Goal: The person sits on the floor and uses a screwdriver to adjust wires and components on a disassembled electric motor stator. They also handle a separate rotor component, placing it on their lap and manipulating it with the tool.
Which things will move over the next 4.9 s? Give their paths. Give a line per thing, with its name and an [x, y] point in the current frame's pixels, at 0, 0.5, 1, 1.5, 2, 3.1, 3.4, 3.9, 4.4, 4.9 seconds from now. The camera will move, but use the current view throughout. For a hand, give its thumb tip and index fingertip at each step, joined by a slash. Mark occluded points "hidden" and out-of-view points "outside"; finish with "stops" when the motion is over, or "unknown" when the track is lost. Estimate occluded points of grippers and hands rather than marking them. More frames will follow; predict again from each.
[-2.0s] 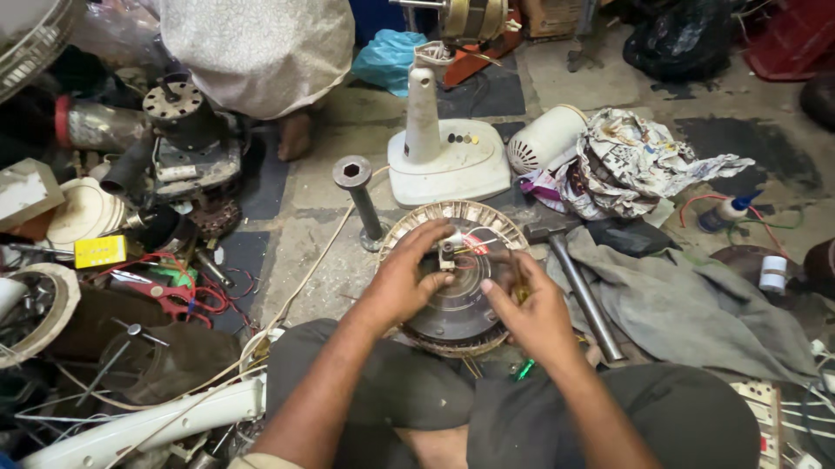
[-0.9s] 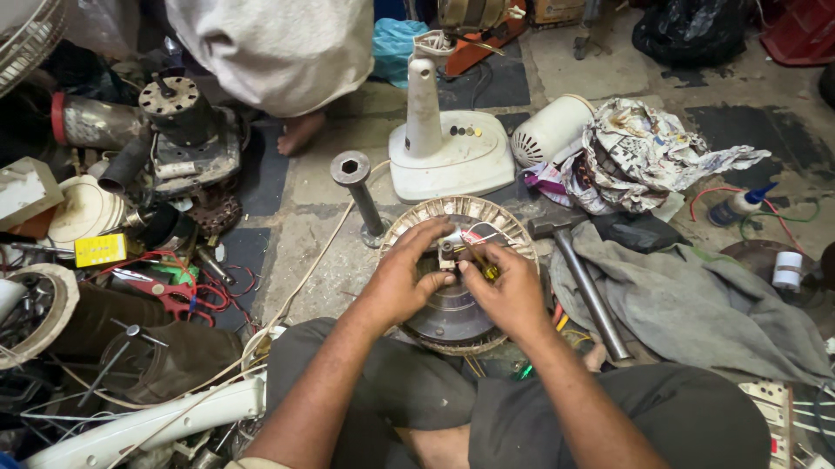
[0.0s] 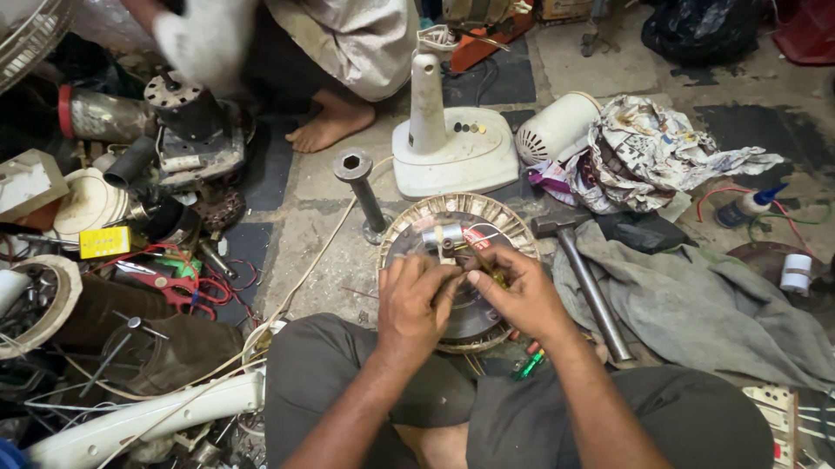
yellow screwdriver: [493, 274] [492, 269] [483, 273] [476, 277] [471, 277] [472, 286] [474, 291] [464, 313] [457, 306] [464, 317]
round ceiling fan motor: [458, 272] [460, 266] [457, 274] [453, 276] [449, 278] [443, 287] [443, 289] [439, 288] stops
left hand: [456, 281]/[454, 268] [455, 277]/[451, 269] [438, 284]/[423, 232] [435, 286]/[421, 236] [432, 286]/[417, 236] [427, 296]/[410, 246] [427, 298]/[410, 248] [436, 291]/[421, 248] stops
right hand: [472, 277]/[470, 267] [467, 274]/[468, 264] [461, 274]/[462, 266] [456, 274]/[459, 264] [450, 274]/[454, 262] [450, 287]/[453, 277] [448, 287]/[450, 268] [464, 327]/[468, 301] [469, 312]/[458, 303] [463, 328]/[459, 302]

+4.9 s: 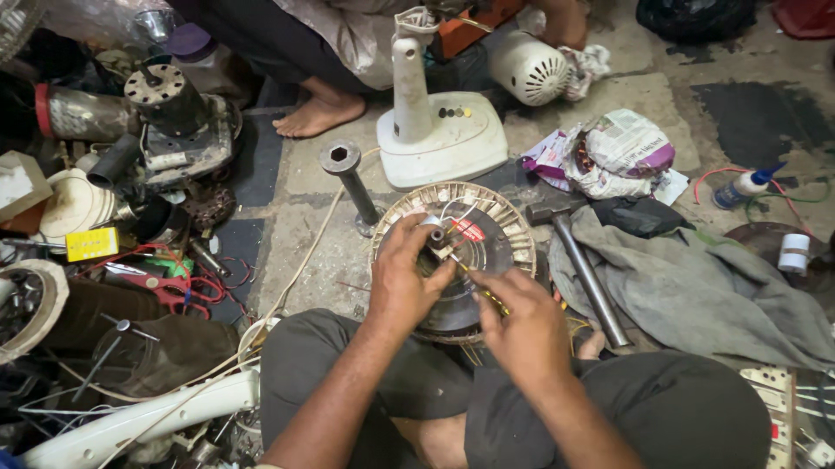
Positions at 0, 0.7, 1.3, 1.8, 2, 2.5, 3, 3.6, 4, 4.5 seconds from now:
yellow screwdriver: [483, 289] [474, 285] [476, 286] [479, 295] [475, 291] [470, 283] [472, 284] [471, 283] [476, 281] [493, 258]
round ceiling fan motor: [453, 263] [450, 264] [447, 267] [445, 268] [445, 267] [445, 268] [446, 267] [446, 267] [447, 267] [465, 245]
left hand: [451, 263]/[434, 225] [447, 268]/[431, 230] [445, 268]/[429, 230] [445, 268]/[429, 230] [447, 269]/[429, 230] [447, 271]/[431, 232] [447, 268]/[435, 231] [449, 270]/[437, 231] [450, 270]/[439, 233] [469, 254]/[459, 215]
right hand: [482, 300]/[477, 275] [472, 294]/[471, 278] [478, 296]/[480, 274] [473, 302]/[471, 279] [471, 292]/[482, 272] [481, 293]/[486, 284] [485, 295]/[488, 287] [482, 292]/[483, 279] [489, 292]/[490, 284] [491, 250]/[496, 231]

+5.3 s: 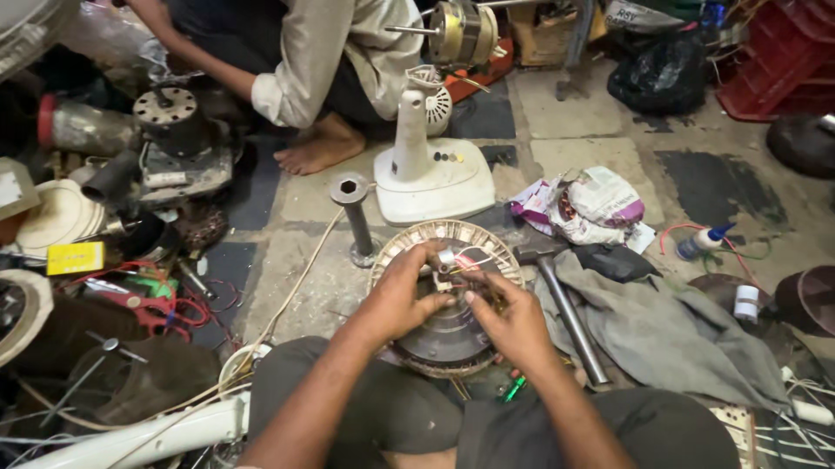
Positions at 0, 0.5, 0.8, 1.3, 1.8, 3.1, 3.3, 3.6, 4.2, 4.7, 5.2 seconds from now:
yellow screwdriver: [489, 297] [481, 301] [479, 301] [489, 300] [475, 300] [473, 303] [471, 301] [473, 303] [471, 298] hidden hidden
round ceiling fan motor: [446, 298] [446, 301] [446, 302] [445, 300] [444, 299] [446, 300] [447, 299] [446, 300] [447, 298] [446, 267] [451, 266]
left hand: [451, 302]/[443, 247] [449, 311]/[437, 266] [449, 312]/[438, 268] [448, 314]/[436, 263] [440, 312]/[446, 301] [429, 309]/[417, 257] [428, 309]/[418, 260] [430, 309]/[419, 261] [432, 310]/[420, 261] [453, 285]/[437, 245] [467, 278]/[448, 236]
right hand: [469, 297]/[468, 274] [457, 302]/[455, 292] [455, 301]/[454, 296] [463, 300]/[459, 289] [459, 313]/[460, 304] [452, 302]/[454, 298] [451, 299]/[453, 295] [448, 302]/[447, 294] [450, 295]/[451, 283] [450, 256]/[451, 240] [463, 246]/[461, 232]

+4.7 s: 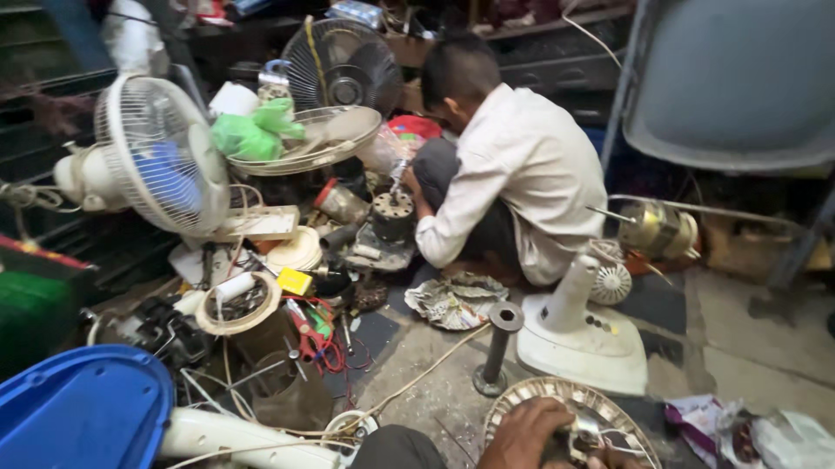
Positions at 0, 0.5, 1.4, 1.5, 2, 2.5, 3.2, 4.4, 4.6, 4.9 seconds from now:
round ceiling fan motor: [571, 443] [579, 445] outside outside outside outside outside outside stops
left hand: [578, 468]/[571, 413] [598, 468]/[587, 409] outside/[573, 426] outside/[568, 426] outside outside outside/[559, 415] outside/[547, 418] [573, 454]/[578, 426] [595, 460]/[609, 463]
right hand: [578, 433]/[583, 415] [597, 428]/[599, 412] outside outside outside outside outside outside outside outside

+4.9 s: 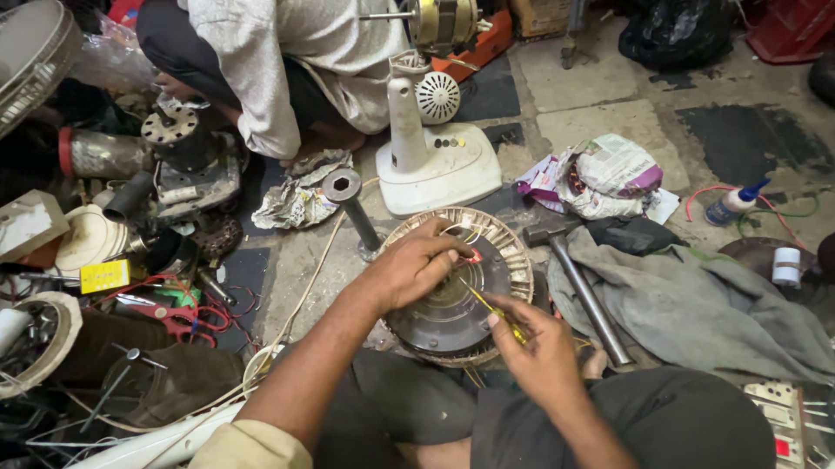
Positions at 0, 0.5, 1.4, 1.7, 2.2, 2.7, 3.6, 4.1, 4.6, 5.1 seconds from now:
yellow screwdriver: [496, 313] [488, 316] [489, 307] [492, 304] [483, 302] [475, 296] [475, 298] [488, 306] [477, 301] [489, 308]
right hand: [493, 320]/[490, 297] [483, 320]/[480, 299] [484, 316]/[481, 292] [488, 313]/[481, 290] [481, 306]/[485, 289] [492, 307]/[502, 293] [484, 307]/[489, 299] [479, 310]/[487, 292] [487, 302]/[490, 294] [485, 317]/[492, 300]

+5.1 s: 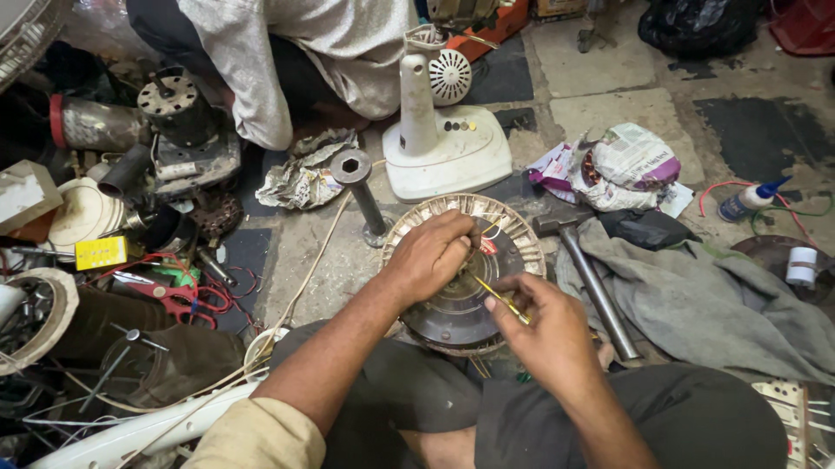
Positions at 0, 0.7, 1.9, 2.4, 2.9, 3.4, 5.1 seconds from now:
yellow screwdriver: [500, 297] [503, 299] [491, 292] [501, 302] [508, 276] [507, 254] hidden
round ceiling fan motor: [465, 275] [465, 274] [463, 274] [464, 274] [463, 276] [458, 274] [437, 227]
left hand: [462, 243]/[468, 241] [461, 243]/[469, 242] [463, 243]/[469, 240] [463, 243]/[470, 240] [465, 244]/[472, 241] [451, 254]/[450, 224] [478, 202]/[470, 188]
right hand: [495, 306]/[502, 290] [494, 304]/[500, 288] [502, 303]/[500, 289] [500, 307]/[503, 287] [512, 292]/[510, 282] [476, 256]/[482, 267] unknown

